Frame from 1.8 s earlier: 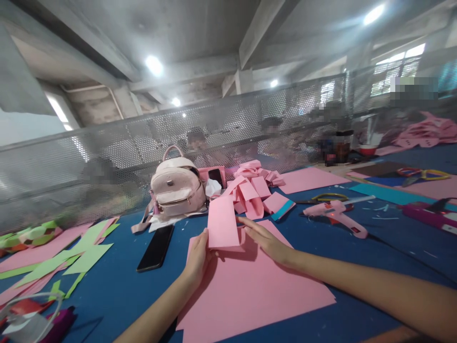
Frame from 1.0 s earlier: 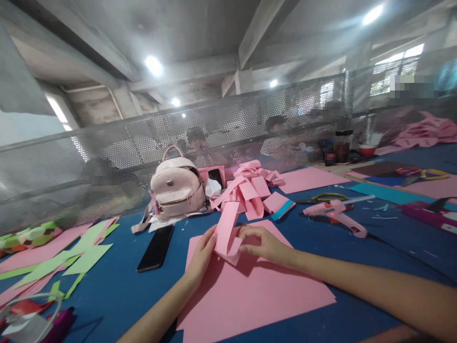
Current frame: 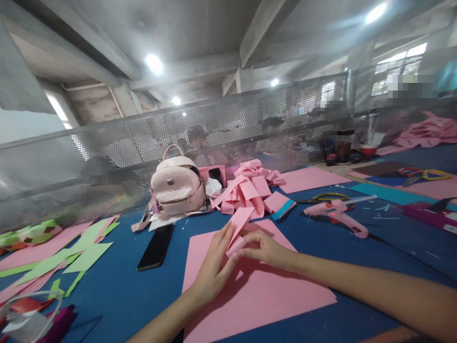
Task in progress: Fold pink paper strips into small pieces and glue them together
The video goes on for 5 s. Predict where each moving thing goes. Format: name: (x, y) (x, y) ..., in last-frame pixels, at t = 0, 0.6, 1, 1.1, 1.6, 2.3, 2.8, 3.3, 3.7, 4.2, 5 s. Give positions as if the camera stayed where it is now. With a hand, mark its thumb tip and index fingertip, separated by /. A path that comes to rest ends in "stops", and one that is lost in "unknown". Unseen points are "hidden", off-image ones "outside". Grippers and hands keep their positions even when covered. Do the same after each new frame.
folded pink paper box piece: (238, 231) (239, 227) (238, 224) (239, 224) (240, 221) (242, 224) (243, 226) (240, 231) (231, 221) (231, 232) (230, 231)
left hand: (237, 254)/(234, 226) (233, 253)/(243, 230) (232, 252)/(243, 231) (231, 250)/(242, 230) (231, 251)/(243, 238) (231, 249)/(245, 242) (234, 250)/(247, 241) (241, 257)/(219, 219) (228, 243)/(208, 213) (226, 239)/(210, 214) (231, 245)/(215, 216)
right hand: (237, 253)/(230, 254) (236, 248)/(238, 260) (234, 247)/(239, 251) (234, 246)/(236, 251) (238, 246)/(233, 234) (238, 249)/(234, 242) (240, 245)/(237, 245) (244, 240)/(245, 243) (247, 231)/(239, 234) (245, 233)/(242, 238) (239, 243)/(239, 243)

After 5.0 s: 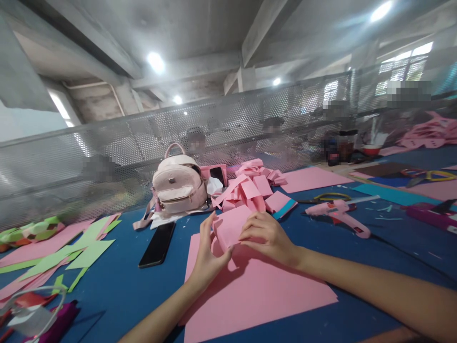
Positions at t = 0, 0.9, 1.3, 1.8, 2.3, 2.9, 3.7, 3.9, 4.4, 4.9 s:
left hand: (232, 243)/(216, 214) (230, 237)/(231, 232) (233, 241)/(237, 246) (233, 245)/(235, 252) (236, 246)/(238, 250) (235, 247)/(239, 248) (235, 245)/(238, 249) (230, 242)/(234, 246) (229, 241)/(233, 247) (219, 230)/(219, 234)
right hand: (241, 242)/(240, 242) (244, 236)/(242, 237) (244, 235)/(244, 239) (243, 240)/(244, 242) (243, 246)/(241, 248) (243, 245)/(239, 249) (240, 243)/(241, 245) (243, 234)/(246, 238) (242, 236)/(245, 239) (256, 215)/(253, 194)

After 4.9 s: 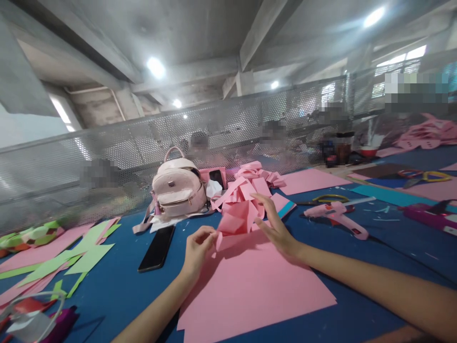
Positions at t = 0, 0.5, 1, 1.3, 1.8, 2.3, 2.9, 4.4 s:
folded pink paper box piece: (235, 227) (226, 223) (225, 223) (226, 225) (229, 226) (230, 232) (223, 240) (222, 252)
left hand: (218, 232)/(218, 237) (213, 230)/(213, 231) (212, 230)/(213, 231) (213, 230)/(213, 230) (218, 235)/(216, 234) (220, 242)/(222, 237) (222, 243)/(221, 240) (227, 251)/(221, 236)
right hand: (254, 218)/(251, 197) (243, 227)/(240, 215) (244, 225)/(245, 220) (243, 230)/(247, 224) (248, 226)/(247, 226) (249, 230)/(246, 229) (240, 240)/(240, 243) (245, 239)/(233, 245)

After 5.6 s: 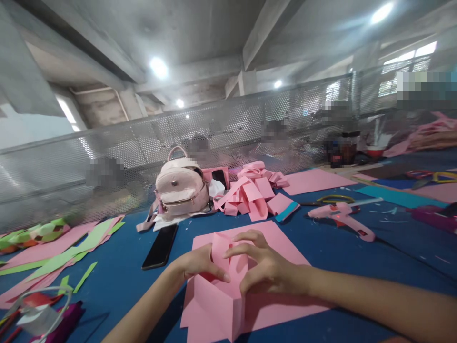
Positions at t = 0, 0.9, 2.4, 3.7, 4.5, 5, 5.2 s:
folded pink paper box piece: (223, 284) (224, 282) (233, 252) (244, 239) (244, 244) (245, 239) (246, 238)
left hand: (231, 285)/(238, 257) (233, 276)/(237, 253) (224, 255)/(234, 251) (223, 234)/(234, 240) (221, 233)/(235, 237) (230, 242)/(237, 232) (232, 243)/(236, 230)
right hand: (240, 295)/(241, 292) (244, 295)/(243, 289) (249, 250)/(251, 254) (242, 231)/(242, 224) (240, 237)/(240, 228) (242, 231)/(243, 224) (242, 231)/(242, 225)

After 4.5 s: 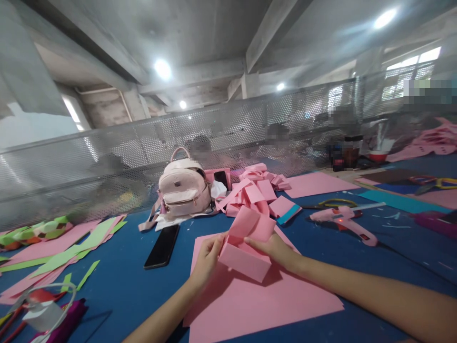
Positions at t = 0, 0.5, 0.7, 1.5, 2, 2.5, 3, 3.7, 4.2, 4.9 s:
folded pink paper box piece: (247, 245) (248, 240) (249, 239) (242, 233) (243, 236) (243, 238) (243, 237) (243, 234) (243, 235) (245, 232)
left hand: (225, 233)/(238, 238) (234, 243)/(241, 233) (235, 244)/(239, 231) (240, 255)/(241, 235) (237, 245)/(243, 240) (238, 248)/(241, 246) (239, 248)/(240, 252) (239, 253)/(233, 229) (242, 258)/(226, 224) (240, 254)/(242, 232)
right hand: (243, 238)/(243, 229) (245, 233)/(246, 226) (245, 232)/(244, 226) (238, 247)/(248, 259) (240, 243)/(246, 257) (238, 246)/(243, 258) (240, 240)/(257, 257) (245, 240)/(252, 248) (243, 245)/(245, 251) (242, 243)/(246, 249)

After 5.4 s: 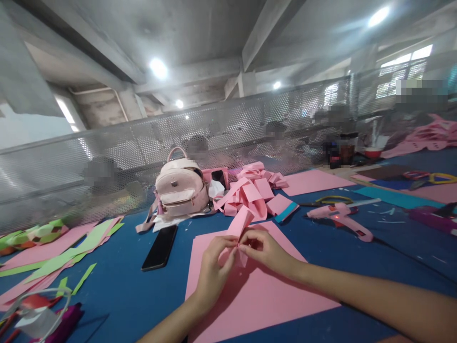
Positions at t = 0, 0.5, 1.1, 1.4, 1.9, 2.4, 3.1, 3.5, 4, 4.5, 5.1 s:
left hand: (235, 248)/(241, 246) (235, 249)/(236, 253) (236, 251)/(238, 255) (235, 249)/(237, 254) (231, 243)/(231, 248) (234, 247)/(234, 253) (239, 249)/(236, 255) (236, 249)/(237, 253) (238, 252)/(236, 257) stops
right hand: (237, 246)/(241, 251) (236, 246)/(240, 250) (236, 244)/(241, 249) (238, 245)/(242, 247) (242, 243)/(237, 243) (239, 245)/(241, 249) (239, 246)/(242, 249) (239, 247)/(241, 251) (241, 246)/(242, 249) (243, 238)/(244, 245) (238, 248)/(239, 248)

